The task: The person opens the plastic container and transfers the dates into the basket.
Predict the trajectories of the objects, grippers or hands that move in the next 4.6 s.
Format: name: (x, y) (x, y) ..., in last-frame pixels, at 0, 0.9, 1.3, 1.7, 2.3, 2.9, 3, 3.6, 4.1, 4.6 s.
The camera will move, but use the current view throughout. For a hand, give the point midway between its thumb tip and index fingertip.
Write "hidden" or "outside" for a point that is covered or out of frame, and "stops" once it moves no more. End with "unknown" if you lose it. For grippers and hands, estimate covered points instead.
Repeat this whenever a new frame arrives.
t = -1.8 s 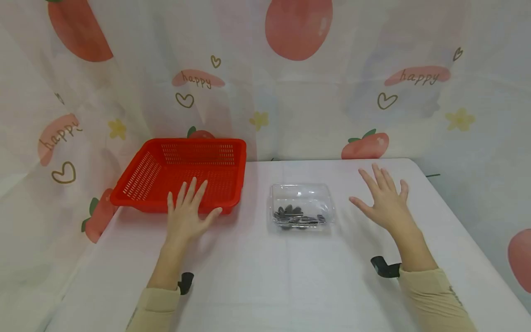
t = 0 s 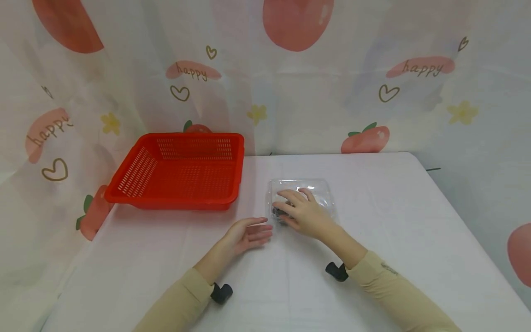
right hand: (287, 211) (283, 217) (283, 218) (283, 218) (284, 216) (282, 215) (283, 216) (280, 206) (283, 193) (286, 172)

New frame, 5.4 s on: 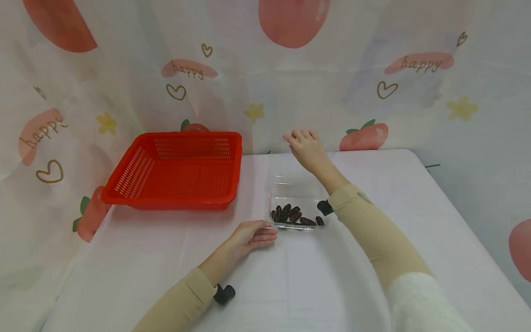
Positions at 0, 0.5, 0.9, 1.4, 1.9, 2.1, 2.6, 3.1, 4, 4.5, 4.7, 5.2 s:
left hand: (280, 224) (281, 226) (283, 227) (283, 227) (283, 227) (282, 227) (283, 227) (283, 227) (283, 227) (283, 227) (282, 226) (279, 212)
right hand: (296, 141) (292, 143) (288, 146) (288, 151) (289, 157) (289, 153) (292, 146) (318, 157) (346, 196) (341, 202) stops

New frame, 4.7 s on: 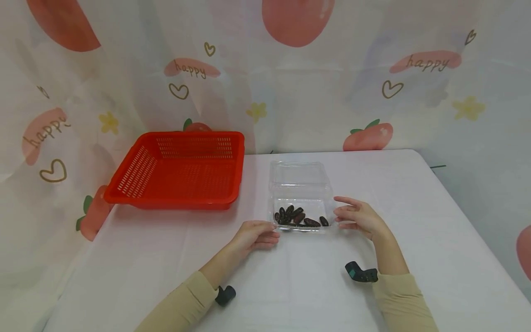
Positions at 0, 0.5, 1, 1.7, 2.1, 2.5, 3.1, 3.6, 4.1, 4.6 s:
dark brown date: (324, 221) (324, 221) (324, 221) (324, 221) (324, 221) (325, 222) (323, 219) (316, 201) (299, 169) (255, 152)
left hand: (285, 227) (282, 212) (309, 205) (334, 216) (333, 219) (332, 220) (331, 218) (321, 198) (301, 168) (260, 155)

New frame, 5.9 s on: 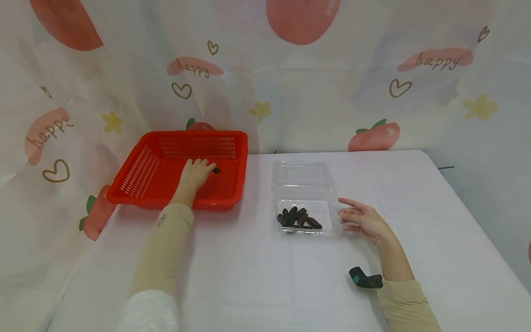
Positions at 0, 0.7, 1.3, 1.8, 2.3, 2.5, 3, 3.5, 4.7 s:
dark brown date: (216, 171) (211, 182) stops
dark brown date: (314, 223) (314, 223) (314, 223) (314, 223) (314, 223) (314, 223) (314, 223) (315, 223) (306, 180)
left hand: (221, 170) (220, 173) (234, 156) (285, 169) (317, 206) (321, 215) (322, 220) (322, 220) (309, 179)

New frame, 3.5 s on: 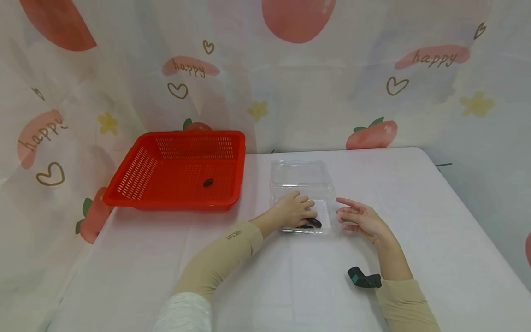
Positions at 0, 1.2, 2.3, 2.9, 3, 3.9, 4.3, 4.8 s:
dark brown date: (314, 222) (304, 179) (222, 157) (217, 169) (218, 171) (224, 176) stops
left hand: (320, 219) (308, 178) (230, 158) (224, 170) (225, 171) (233, 158) (260, 154) (296, 182)

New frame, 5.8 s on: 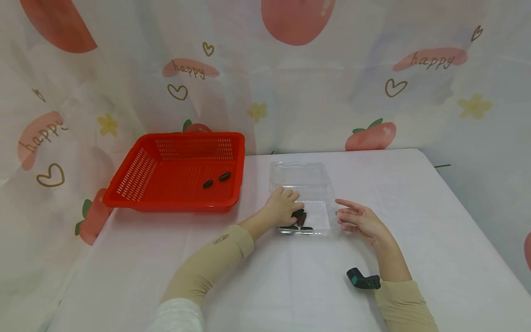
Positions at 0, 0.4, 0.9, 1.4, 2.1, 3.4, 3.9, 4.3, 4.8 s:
dark brown date: (298, 213) (300, 211) (303, 208) (305, 191) (269, 156) (219, 176) (217, 188) stops
left hand: (307, 212) (309, 209) (309, 206) (309, 190) (273, 157) (228, 176) (228, 178) (234, 167) (269, 165)

